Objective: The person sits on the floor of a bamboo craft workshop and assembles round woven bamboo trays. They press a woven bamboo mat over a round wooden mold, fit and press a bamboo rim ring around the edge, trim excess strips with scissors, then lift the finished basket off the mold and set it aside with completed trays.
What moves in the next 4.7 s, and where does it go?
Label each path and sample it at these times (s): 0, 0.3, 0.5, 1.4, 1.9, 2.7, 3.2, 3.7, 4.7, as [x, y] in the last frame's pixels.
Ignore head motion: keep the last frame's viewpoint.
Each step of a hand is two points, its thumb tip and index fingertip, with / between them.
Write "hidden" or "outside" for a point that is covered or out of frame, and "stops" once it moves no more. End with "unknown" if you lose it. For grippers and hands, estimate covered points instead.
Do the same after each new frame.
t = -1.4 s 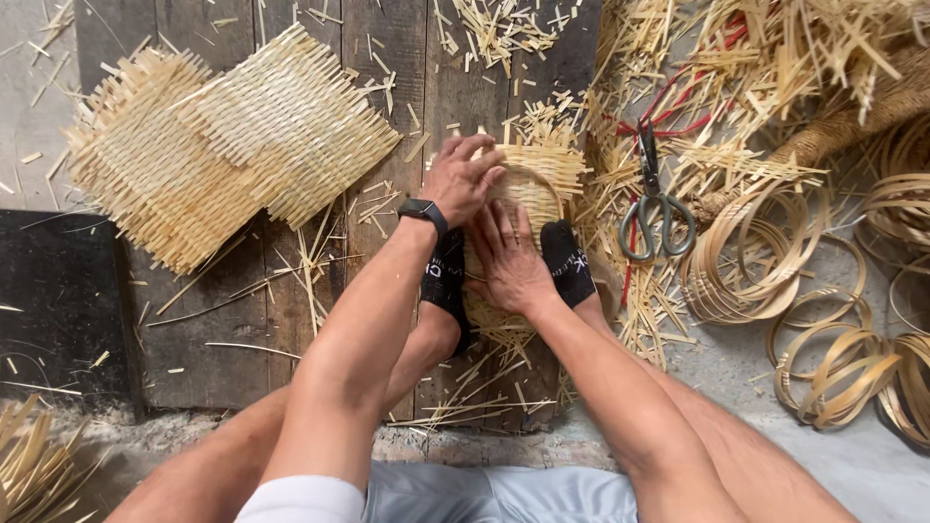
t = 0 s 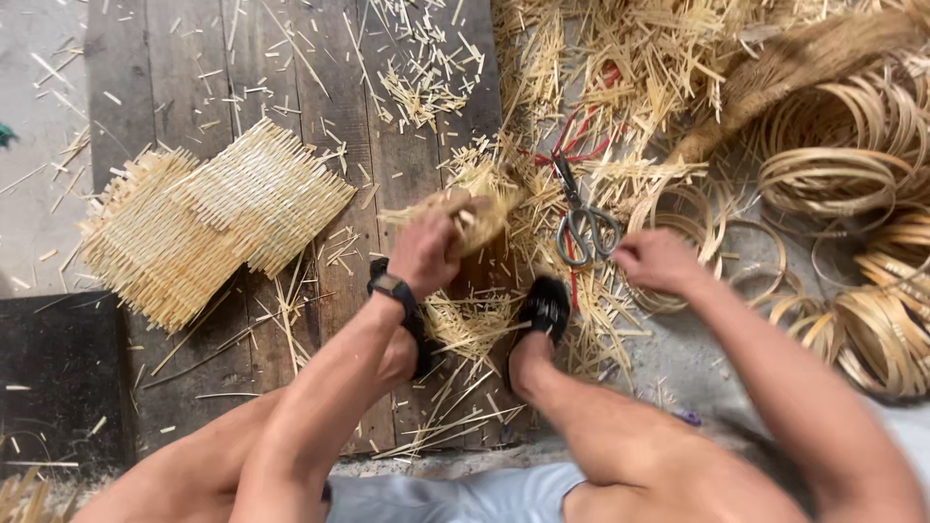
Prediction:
large metal scissors: [577, 212] [574, 211] [573, 217] [532, 243] [530, 240] [527, 242] [515, 239] stops
round wooden mold with woven bamboo tray: [468, 221] [448, 241] [449, 240] [458, 251] [457, 255] [455, 257] stops
left hand: [449, 247]/[450, 240] [455, 279]/[446, 251] [484, 261]/[434, 208] [482, 276]/[461, 223] [470, 285]/[472, 232] [486, 279]/[450, 227] [470, 297]/[474, 239] [481, 291]/[467, 233] [467, 295]/[462, 233]
right hand: [614, 255]/[616, 257] [572, 249]/[594, 222] [572, 257]/[589, 236] [550, 253]/[567, 255] [542, 255]/[563, 244] [547, 250]/[556, 246] [539, 256]/[554, 237] [544, 256]/[548, 236] [545, 244]/[548, 241]

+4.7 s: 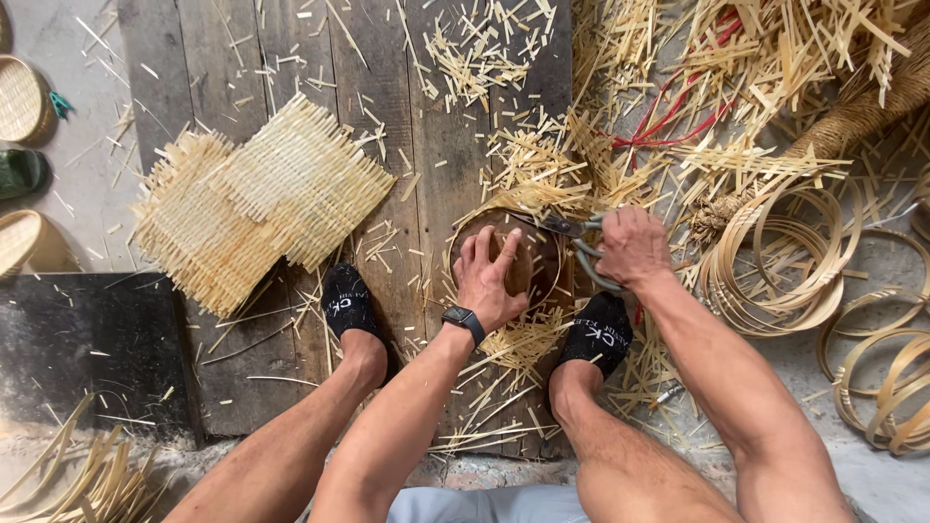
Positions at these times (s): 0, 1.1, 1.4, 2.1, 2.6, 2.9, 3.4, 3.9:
large metal scissors: [575, 230] [583, 233] [596, 234] [603, 234] [656, 212] stops
round wooden mold with woven bamboo tray: [504, 261] [507, 268] [506, 271] [504, 277] [513, 286] [519, 287] [516, 285] [510, 270]
left hand: [518, 298]/[516, 230] [518, 308]/[535, 248] [515, 312]/[540, 264] [500, 319]/[537, 269] [519, 230]/[513, 224] [531, 230]/[521, 224] [470, 279]/[468, 277] [486, 300]/[487, 297]
right hand: [616, 237]/[620, 235] [604, 257]/[631, 234] [630, 242]/[639, 248] [624, 247]/[641, 248] [558, 274]/[564, 265] [562, 275]/[567, 273] [562, 279]/[570, 276] [559, 289]/[561, 286]

